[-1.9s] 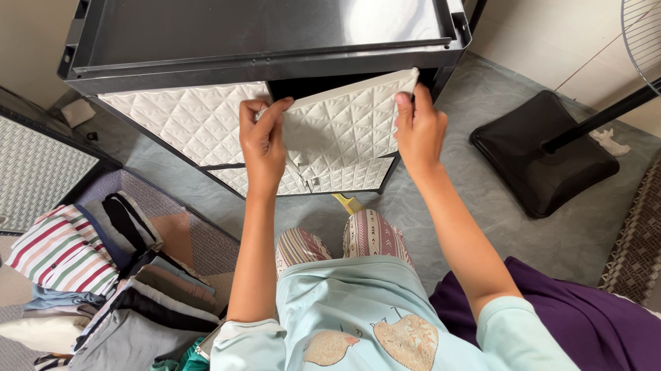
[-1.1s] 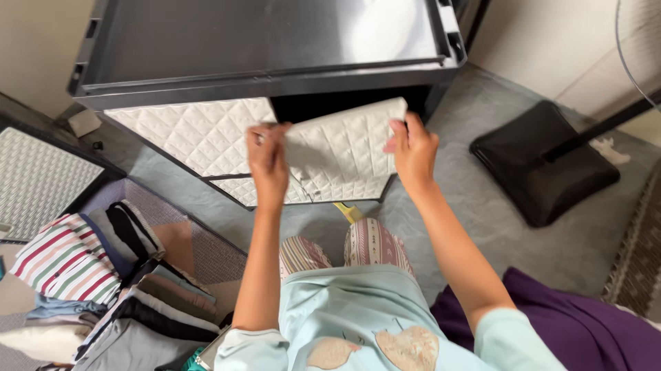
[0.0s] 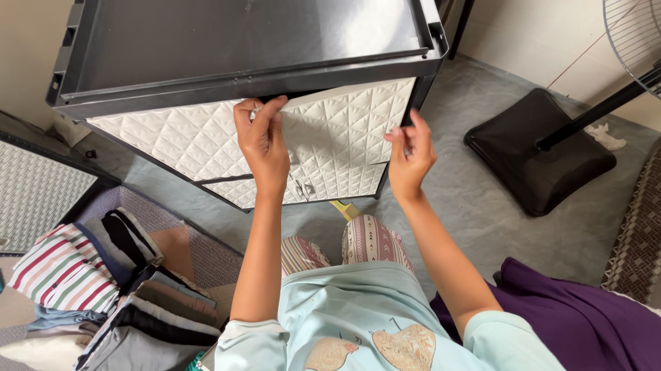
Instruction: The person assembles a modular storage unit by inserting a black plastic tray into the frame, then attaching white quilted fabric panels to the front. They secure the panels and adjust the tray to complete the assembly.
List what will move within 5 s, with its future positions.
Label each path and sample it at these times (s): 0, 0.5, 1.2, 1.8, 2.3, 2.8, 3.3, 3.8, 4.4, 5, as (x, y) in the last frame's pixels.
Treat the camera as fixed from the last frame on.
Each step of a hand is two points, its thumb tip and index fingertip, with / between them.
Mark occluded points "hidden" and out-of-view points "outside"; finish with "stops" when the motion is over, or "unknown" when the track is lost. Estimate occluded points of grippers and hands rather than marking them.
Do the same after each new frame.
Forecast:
left hand: (277, 113)/(285, 102) (284, 106)/(261, 96) (295, 154)/(268, 143) (293, 152)/(289, 149) (293, 150)/(287, 149) (292, 152)/(288, 151) (292, 151)/(287, 148) (293, 149)/(290, 152) (298, 150)/(294, 144) (288, 148)/(286, 152)
right hand: (397, 130)/(411, 114) (385, 153)/(381, 154) (388, 156)/(389, 159) (389, 154)/(395, 153) (388, 155)/(405, 125) (387, 153)/(405, 132) (382, 160)/(408, 108) (380, 153)/(402, 127) (389, 149)/(406, 134) (394, 148)/(407, 117)

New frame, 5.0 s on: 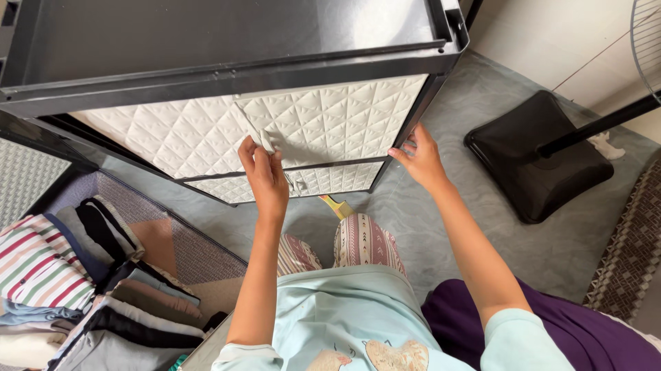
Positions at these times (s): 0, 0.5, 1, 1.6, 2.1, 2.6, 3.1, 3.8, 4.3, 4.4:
black plastic storage cabinet with tray top: (243, 87) (244, 85) (243, 86) (242, 82) (243, 80) (243, 80) (236, 64) stops
left hand: (274, 151)/(272, 155) (277, 153)/(272, 157) (277, 151)/(270, 151) (278, 148)/(272, 146) (279, 147)/(272, 145) (279, 146)/(271, 141) (277, 141)/(260, 130) (269, 139)/(245, 104) stops
right hand: (390, 150)/(405, 117) (389, 149)/(405, 116) (392, 121)/(463, 72) (409, 94)/(440, 30) (393, 91)/(397, 84) (391, 96)/(411, 79) (404, 77)/(426, 66) (407, 92)/(429, 71) (420, 58)/(440, 17) (419, 56)/(440, 19)

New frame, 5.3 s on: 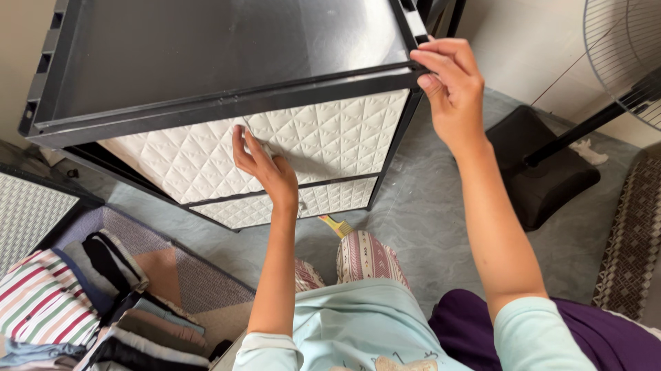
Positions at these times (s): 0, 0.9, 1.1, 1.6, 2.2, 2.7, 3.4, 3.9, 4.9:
right hand: (417, 74)/(415, 55) (387, 108)/(433, 48) (380, 120)/(442, 65) (381, 157)/(426, 122) (377, 160)/(416, 122) (419, 76)/(417, 57) (420, 70)/(416, 53) (418, 74)/(416, 57) (409, 78)/(415, 63)

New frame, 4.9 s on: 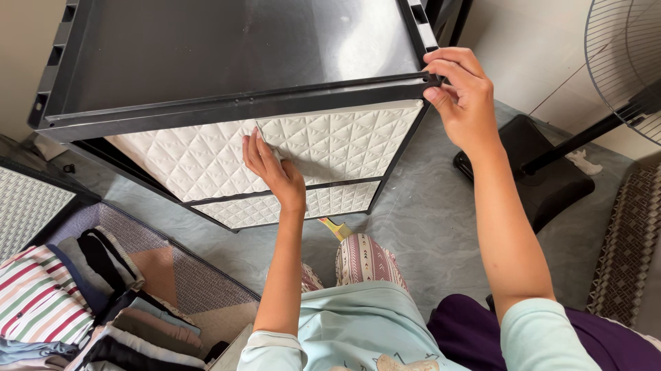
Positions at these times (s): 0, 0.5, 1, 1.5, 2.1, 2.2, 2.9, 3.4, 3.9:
left hand: (279, 165)/(260, 133) (278, 167)/(257, 132) (277, 166)/(257, 135) (279, 166)/(259, 134) (290, 171)/(271, 131) (282, 175)/(274, 134) (277, 168)/(269, 142) stops
right hand: (419, 83)/(425, 69) (414, 105)/(421, 73) (404, 102)/(419, 66) (400, 99)/(425, 60) (293, 158)/(293, 154) (288, 155)/(293, 154) (283, 157)/(298, 163) stops

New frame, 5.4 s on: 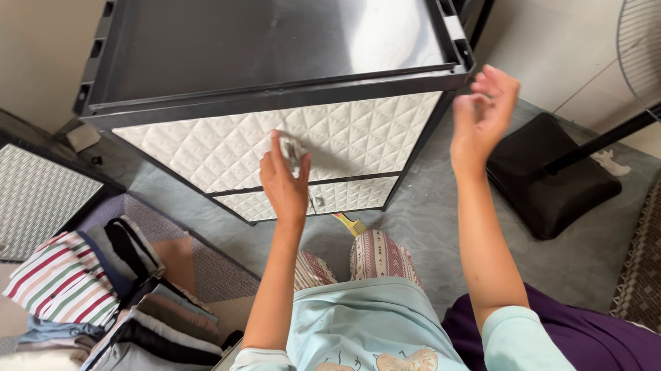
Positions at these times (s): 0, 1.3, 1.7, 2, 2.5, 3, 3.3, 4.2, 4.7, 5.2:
white quilted door panel: (357, 138) (351, 135) (344, 140) (336, 151) stops
left hand: (307, 155)/(274, 133) (296, 155)/(287, 148) (294, 146)/(276, 145) (373, 113)/(359, 68) (390, 96)/(371, 103) (384, 90)/(366, 96) (383, 88)/(364, 97) (353, 112)/(351, 83) (285, 158)/(259, 150) (281, 164)/(268, 157)
right hand: (459, 97)/(484, 74) (401, 16)/outside (393, 6)/outside (402, 1)/outside outside/(512, 18) (395, 18)/(417, 46) outside (444, 47)/(417, 36) (407, 107)/(415, 69) (376, 122)/(379, 89)

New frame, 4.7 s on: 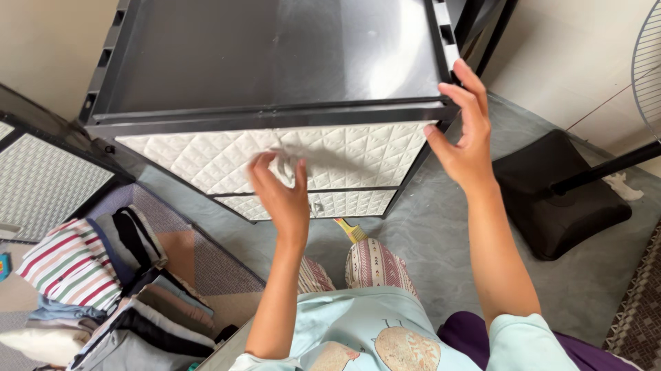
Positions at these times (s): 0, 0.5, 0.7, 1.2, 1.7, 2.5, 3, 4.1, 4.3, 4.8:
white quilted door panel: (351, 157) (351, 157) (351, 157) (351, 157) (351, 157) (351, 157) (315, 201) (123, 155) (133, 128) (117, 100)
black plastic storage cabinet with tray top: (277, 107) (277, 107) (277, 107) (277, 107) (301, 118) (293, 115) (274, 122) (223, 122) (221, 110) (212, 100)
left hand: (301, 159)/(277, 150) (296, 165)/(285, 156) (242, 169)/(216, 162) (183, 139)/(161, 121) (215, 161)/(185, 152) (299, 182)/(263, 184) (238, 182)/(218, 175) (273, 185)/(265, 178) (275, 191)/(270, 177) (263, 181)/(255, 171)
right hand: (426, 124)/(438, 89) (394, 135)/(400, 104) (368, 137)/(369, 107) (267, 135)/(265, 98) (352, 130)/(364, 99) (440, 154)/(423, 145) (380, 177)/(375, 162) (285, 154)/(275, 154) (279, 152)/(274, 152) (273, 150)/(255, 147)

